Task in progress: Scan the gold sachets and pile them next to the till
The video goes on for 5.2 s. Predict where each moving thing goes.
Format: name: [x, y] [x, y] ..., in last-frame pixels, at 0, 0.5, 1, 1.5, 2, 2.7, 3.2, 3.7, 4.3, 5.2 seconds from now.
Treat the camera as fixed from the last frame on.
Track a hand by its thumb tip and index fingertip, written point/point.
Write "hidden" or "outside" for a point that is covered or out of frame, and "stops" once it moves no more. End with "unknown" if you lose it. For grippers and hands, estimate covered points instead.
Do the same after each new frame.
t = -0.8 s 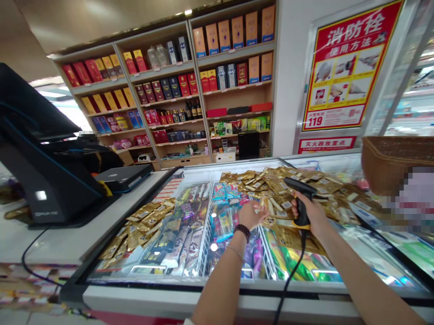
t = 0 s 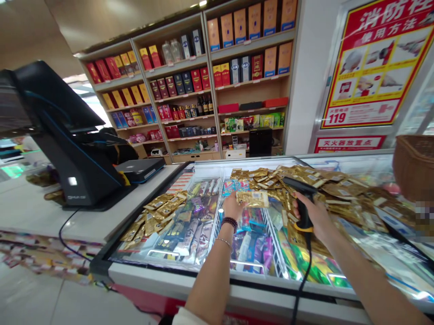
black and yellow barcode scanner: [302, 200] [268, 200] [266, 203] [267, 200] [241, 195] [250, 194] [314, 194] [310, 194] [269, 193] [258, 198]
gold sachet: [252, 199] [231, 190] [232, 189] [231, 188] [191, 193] [169, 203] hidden hidden hidden hidden
gold sachet: hidden hidden hidden hidden hidden hidden hidden [260, 185] [233, 185] [228, 183]
left hand: [245, 204]/[240, 195] [228, 191]/[228, 191] [230, 191]/[228, 192] [228, 191]/[227, 191] [187, 201]/[182, 190] [170, 205]/[166, 203] [257, 187]/[256, 187] [266, 185]/[259, 184] [227, 190]/[224, 189] [222, 188]/[218, 188]
right hand: [292, 193]/[295, 198] [257, 199]/[266, 211] [256, 203]/[266, 217] [256, 200]/[265, 211] [233, 192]/[237, 194] [241, 191]/[245, 193] [303, 187]/[304, 191] [300, 187]/[302, 192] [259, 193]/[267, 205] [251, 206]/[259, 216]

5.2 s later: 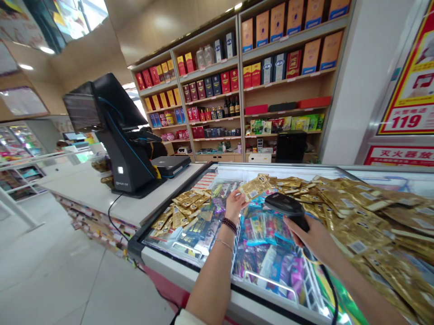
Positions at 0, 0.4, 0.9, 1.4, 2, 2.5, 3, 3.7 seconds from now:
black and yellow barcode scanner: [292, 210] [292, 210] [275, 204] [256, 204] [309, 203] [404, 220] [371, 217] [316, 214]
gold sachet: [255, 188] [256, 188] [222, 192] [192, 200] hidden hidden hidden hidden
gold sachet: hidden hidden hidden hidden hidden [335, 234] [284, 207] [266, 191]
left hand: [248, 192]/[243, 192] [248, 192]/[243, 192] [221, 193]/[217, 196] [184, 200]/[184, 196] [222, 195]/[221, 192] [352, 241]/[327, 221] [283, 205]/[282, 205] [256, 192]/[257, 190]
right hand: [283, 218]/[291, 231] [282, 217]/[292, 232] [263, 199]/[270, 206] [247, 199]/[252, 204] [299, 197]/[299, 201] [386, 209]/[383, 214] [354, 208]/[356, 218] [304, 220]/[315, 235]

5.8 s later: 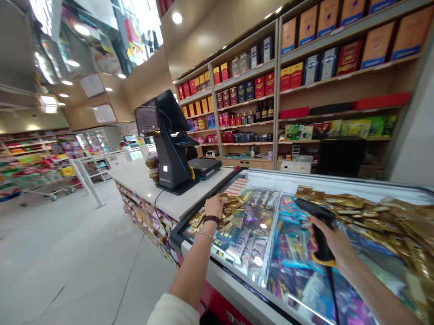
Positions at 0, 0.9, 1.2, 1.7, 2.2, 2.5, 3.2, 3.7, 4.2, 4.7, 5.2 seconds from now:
black and yellow barcode scanner: hidden outside outside outside outside [372, 230] [358, 232] [360, 231] [317, 220] [296, 221] [421, 238]
gold sachet: hidden [355, 210] [351, 209] [351, 223] [324, 214] [300, 207] [298, 207] [298, 207] [255, 198] [226, 203] hidden
left hand: [224, 200]/[220, 200] [380, 220]/[353, 222] [371, 213]/[339, 212] [355, 227]/[351, 228] [307, 211]/[303, 211] [291, 206]/[287, 207] [288, 205]/[285, 208] [289, 206]/[285, 208] [246, 199]/[242, 195] [220, 202]/[220, 202] [300, 230]/[301, 224]

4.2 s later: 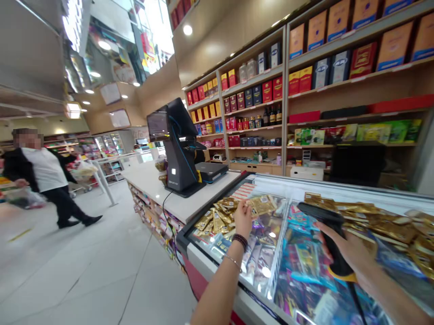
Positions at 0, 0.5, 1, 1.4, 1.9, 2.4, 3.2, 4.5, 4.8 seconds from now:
black and yellow barcode scanner: [329, 232] [305, 232] outside outside outside [391, 248] [381, 252] [304, 231] [313, 231]
gold sachet: [262, 205] [232, 208] hidden hidden hidden hidden hidden hidden hidden
gold sachet: hidden hidden outside outside [339, 238] [308, 218] [307, 218] [228, 209] [228, 209]
left hand: [252, 205]/[249, 201] [227, 207]/[226, 207] [310, 242]/[311, 235] outside/[417, 309] [313, 227]/[314, 227] [297, 216]/[293, 214] [298, 216]/[293, 213] [223, 209]/[220, 205] [225, 208]/[220, 205]
right hand: [311, 225]/[321, 237] [292, 222]/[299, 233] [422, 243]/[415, 245] outside outside [372, 238]/[380, 255] [363, 250]/[381, 278] [292, 223]/[300, 234] [299, 222]/[307, 230]

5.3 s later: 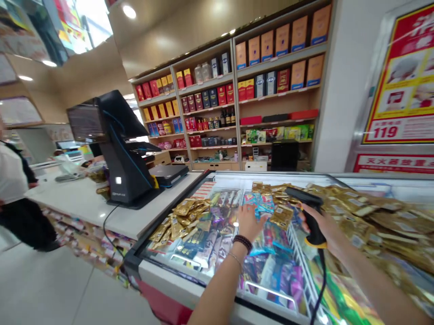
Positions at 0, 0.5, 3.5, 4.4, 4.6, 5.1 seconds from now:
black and yellow barcode scanner: [309, 209] [343, 226] [266, 211] [371, 231] [365, 230] [316, 218]
gold sachet: hidden [275, 212] [193, 207] hidden hidden hidden
gold sachet: hidden hidden hidden [323, 235] [295, 217] [266, 205]
left hand: [264, 215]/[258, 208] [274, 219]/[272, 214] [196, 210]/[193, 206] [320, 234]/[315, 229] [294, 220]/[293, 218] [261, 204]/[256, 200]
right hand: [298, 204]/[297, 208] [329, 214]/[331, 220] [257, 205]/[259, 209] [358, 219]/[356, 224] [353, 220]/[355, 227] [305, 214]/[310, 228]

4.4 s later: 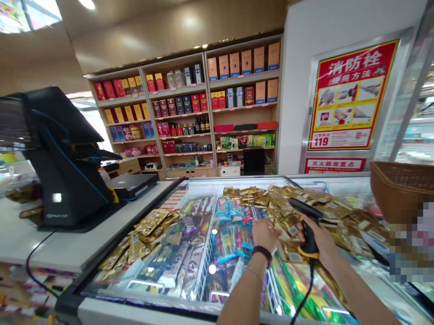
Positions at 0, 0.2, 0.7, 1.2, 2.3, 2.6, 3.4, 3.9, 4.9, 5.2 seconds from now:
black and yellow barcode scanner: [308, 223] [304, 222] [271, 217] [255, 219] [252, 221] [250, 220] [207, 221] [236, 212] [305, 224] [289, 219]
gold sachet: [279, 231] [258, 218] [233, 210] [228, 204] [228, 206] [224, 206] [155, 225] [164, 218] hidden hidden
gold sachet: hidden hidden hidden hidden hidden hidden hidden hidden [267, 223] [245, 216]
left hand: [277, 231]/[273, 226] [258, 221]/[256, 219] [228, 209]/[225, 205] [220, 204]/[218, 204] [219, 205]/[217, 204] [213, 207]/[211, 206] [154, 234]/[150, 224] [168, 224]/[170, 218] [254, 223]/[252, 222] [237, 216]/[236, 217]
right hand: [299, 214]/[299, 218] [296, 215]/[299, 221] [262, 215]/[267, 226] [248, 226]/[258, 240] [246, 230]/[257, 242] [242, 225]/[251, 239] [199, 217]/[204, 221] [228, 207]/[231, 212] [296, 216]/[296, 219] [280, 214]/[283, 218]

